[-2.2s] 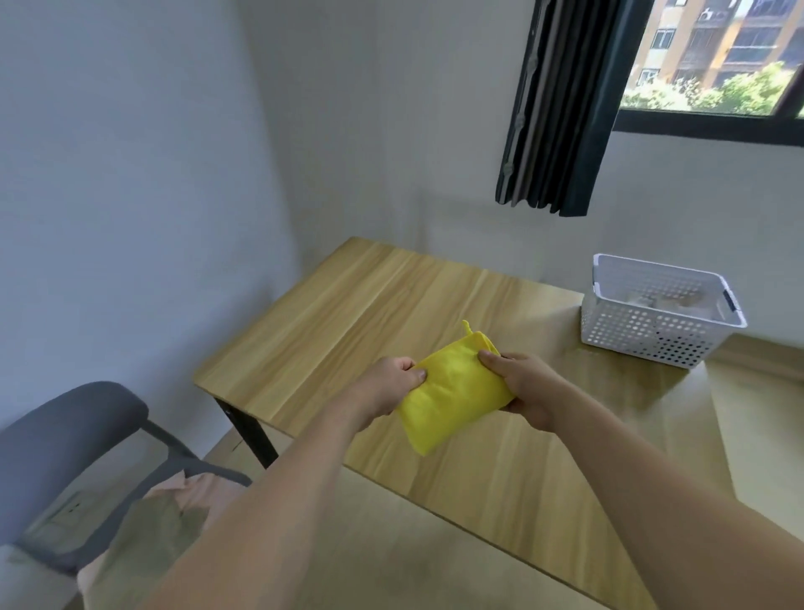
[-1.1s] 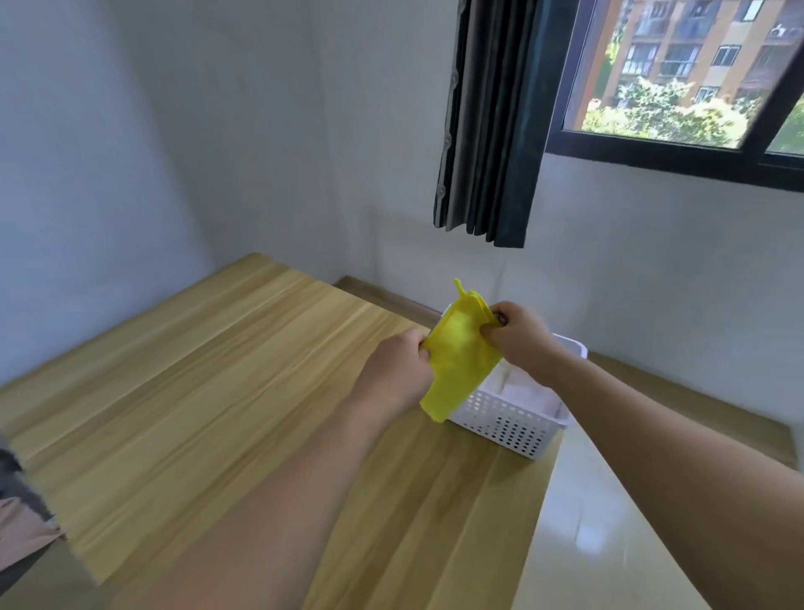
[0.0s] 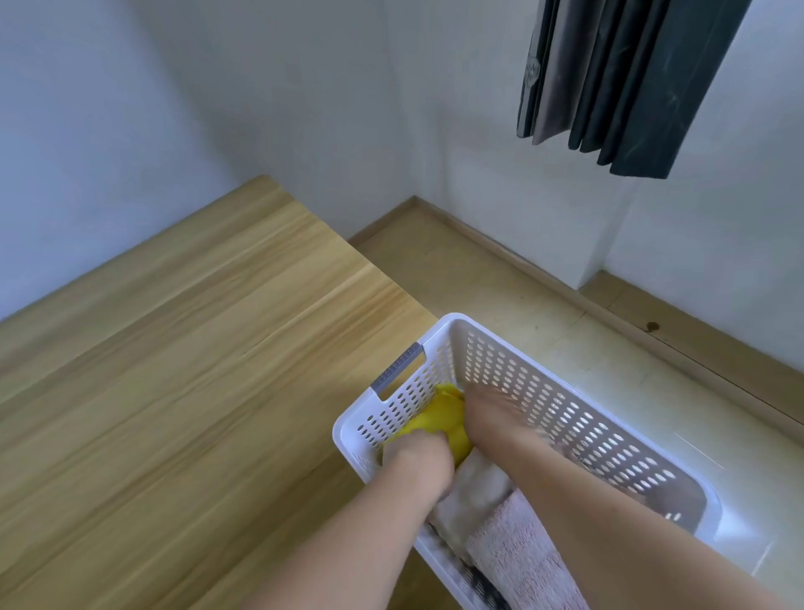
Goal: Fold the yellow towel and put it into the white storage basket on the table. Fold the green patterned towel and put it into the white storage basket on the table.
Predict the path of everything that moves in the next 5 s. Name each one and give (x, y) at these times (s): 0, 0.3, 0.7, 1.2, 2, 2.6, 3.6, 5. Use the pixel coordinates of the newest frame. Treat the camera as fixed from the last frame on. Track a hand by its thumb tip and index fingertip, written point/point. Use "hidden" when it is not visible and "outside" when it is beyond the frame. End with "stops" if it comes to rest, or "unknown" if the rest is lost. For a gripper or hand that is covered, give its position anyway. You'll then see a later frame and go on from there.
yellow towel: (442, 420) (449, 424) (443, 437) (443, 437) (443, 437) hidden hidden hidden
left hand: (424, 471)/(426, 436) (414, 470)/(412, 465) (296, 489)/(304, 456) outside outside outside outside/(14, 414) outside
right hand: (484, 406)/(478, 395) (488, 408)/(481, 402) (430, 455)/(425, 423) outside outside outside (4, 450)/(16, 448) outside

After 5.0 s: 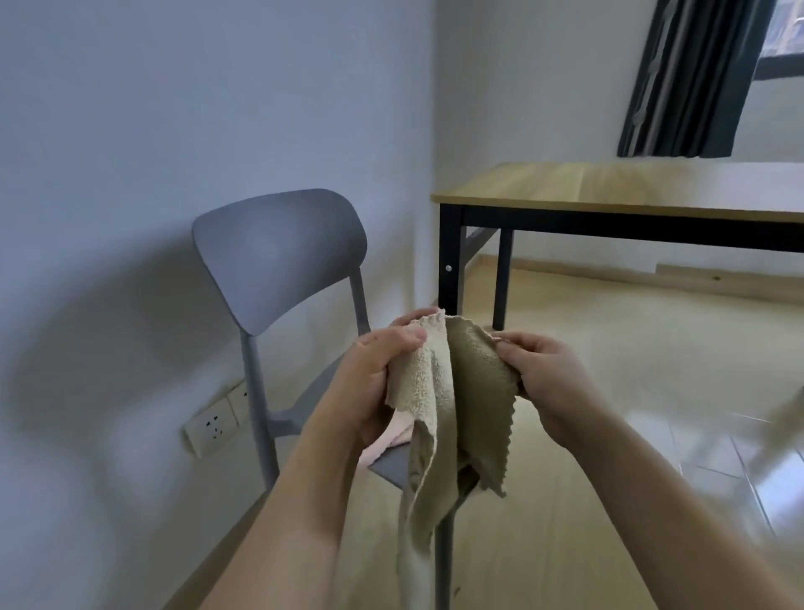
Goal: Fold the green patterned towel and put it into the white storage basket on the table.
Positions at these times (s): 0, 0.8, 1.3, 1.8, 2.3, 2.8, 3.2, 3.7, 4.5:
green patterned towel: (447, 415) (455, 446) (429, 467) (485, 436) (512, 454) (477, 417) (479, 445) (479, 324) (428, 430)
left hand: (430, 337)/(449, 330) (433, 360)/(461, 373) (415, 361)/(414, 356) (444, 355)/(424, 370) (517, 395)/(491, 391) (385, 322)/(379, 320) (395, 336)/(405, 339) (376, 315)/(382, 307) (375, 405)/(379, 409)
right hand: (496, 345)/(479, 344) (512, 376)/(484, 371) (434, 386)/(439, 381) (500, 332)/(509, 343) (519, 325)/(528, 338) (503, 327)/(512, 315) (500, 345)/(502, 351) (500, 287)/(494, 282) (442, 379)/(440, 381)

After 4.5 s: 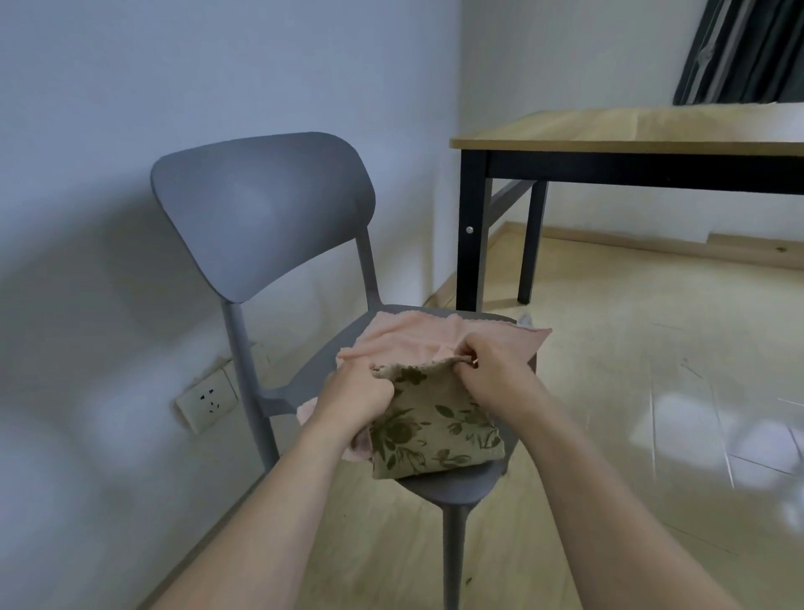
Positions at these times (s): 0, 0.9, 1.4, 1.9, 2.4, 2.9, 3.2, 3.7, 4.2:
green patterned towel: (433, 421) (443, 309) (450, 439) (460, 437) (452, 443) (442, 431) (445, 429) (449, 425) (441, 420)
left hand: (375, 385)/(379, 390) (385, 318)/(385, 316) (399, 472)/(405, 463) (409, 453)/(411, 462) (400, 465)/(416, 459) (401, 402)/(393, 427) (401, 399)/(388, 401) (416, 377)/(414, 390) (406, 367)/(389, 402)
right hand: (455, 357)/(454, 359) (487, 300)/(478, 289) (499, 457)/(489, 418) (505, 440)/(509, 455) (495, 464)/(484, 460) (482, 410)/(481, 406) (484, 409)/(493, 420) (482, 371)/(479, 392) (479, 357)/(476, 376)

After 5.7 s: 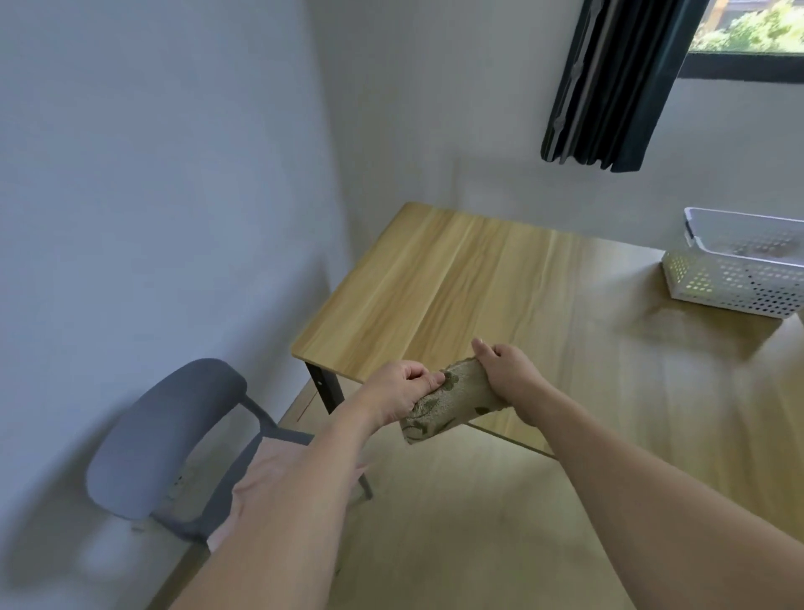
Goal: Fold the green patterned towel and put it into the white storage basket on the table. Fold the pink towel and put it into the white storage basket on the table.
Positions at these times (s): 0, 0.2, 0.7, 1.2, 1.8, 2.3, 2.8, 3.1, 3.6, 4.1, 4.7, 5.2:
green patterned towel: (452, 399) (501, 367) (685, 319) (803, 288) outside (709, 256) (728, 251) (728, 251) (728, 251) hidden hidden hidden
left hand: (446, 373)/(440, 394) (490, 341)/(481, 361) (672, 302)/(665, 319) (790, 276)/(777, 288) outside/(798, 207) (699, 259)/(692, 263) (744, 229)/(740, 231) (798, 219)/(775, 218) outside (712, 385)/(666, 356) (346, 520)/(332, 482) (132, 602)/(143, 571)
right hand: (475, 335)/(474, 364) (515, 319)/(511, 346) (695, 303)/(691, 302) (798, 267)/(794, 266) outside/(799, 179) (704, 244)/(699, 249) (759, 224)/(744, 226) outside outside outside/(767, 311) (514, 453)/(485, 404) (278, 515)/(264, 479)

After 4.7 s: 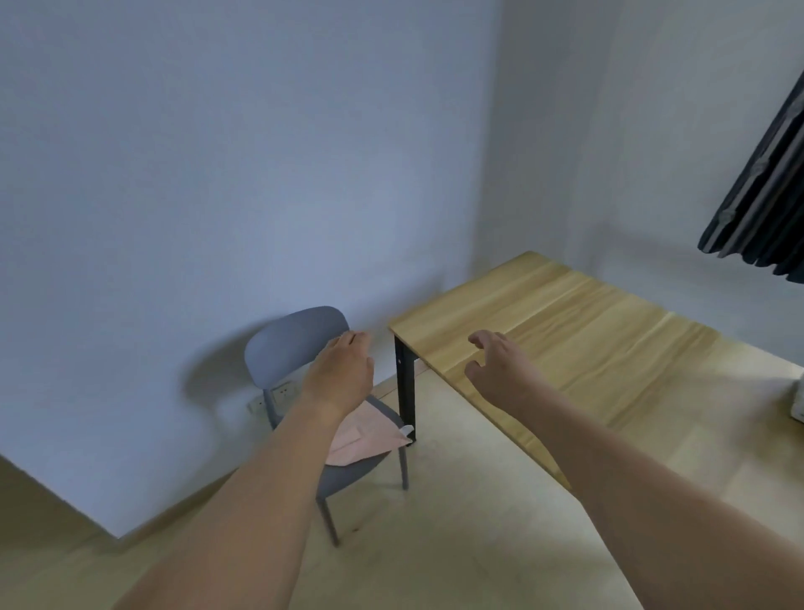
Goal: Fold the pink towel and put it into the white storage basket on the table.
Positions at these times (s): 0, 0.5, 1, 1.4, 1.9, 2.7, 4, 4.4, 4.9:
pink towel: (362, 435) (362, 435) (362, 435) (362, 435) (344, 435) (298, 465) (303, 481) (309, 484) (284, 467)
left hand: (365, 353)/(367, 341) (257, 368)/(264, 364) (261, 368)/(269, 372) (309, 433)/(311, 438) (322, 434)/(319, 440) (271, 437)/(272, 449) (291, 456)/(290, 459) (283, 454)/(278, 458) (247, 423)/(225, 434)
right hand: (471, 359)/(470, 335) (335, 358)/(336, 344) (333, 361)/(336, 352) (336, 422)/(333, 415) (343, 433)/(344, 433) (317, 462)/(305, 464) (290, 487)/(293, 488) (311, 480)/(307, 486) (285, 455)/(283, 461)

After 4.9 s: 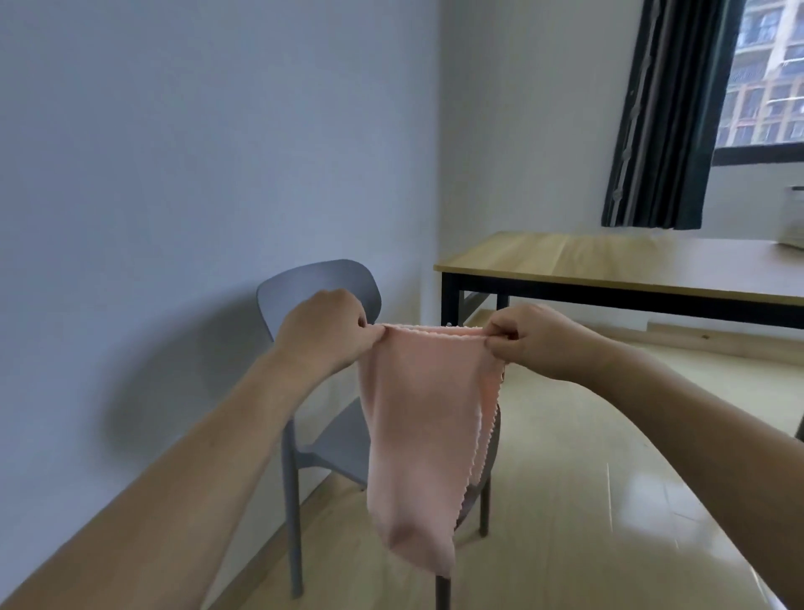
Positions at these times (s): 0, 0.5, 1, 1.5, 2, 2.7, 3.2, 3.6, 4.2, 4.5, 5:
pink towel: (427, 434) (437, 432) (427, 401) (446, 370) (437, 397) (430, 482) (427, 485) (421, 457) (436, 474) (442, 463) (442, 465)
left hand: (377, 321)/(344, 342) (365, 278)/(353, 296) (356, 294)/(356, 309) (392, 264)/(398, 258) (401, 402)/(391, 390) (384, 433)/(389, 441) (381, 442)/(388, 441) (384, 403)/(393, 411) (411, 501)/(411, 501) (410, 441)/(415, 442) (398, 436)/(394, 443)
right hand: (488, 340)/(487, 354) (508, 282)/(514, 306) (499, 310)/(489, 318) (491, 261)/(484, 271) (486, 371)/(477, 388) (467, 420)/(461, 430) (436, 430)/(436, 422) (432, 402)/(431, 404) (468, 489)/(468, 491) (471, 442)/(470, 449) (465, 442)/(471, 450)

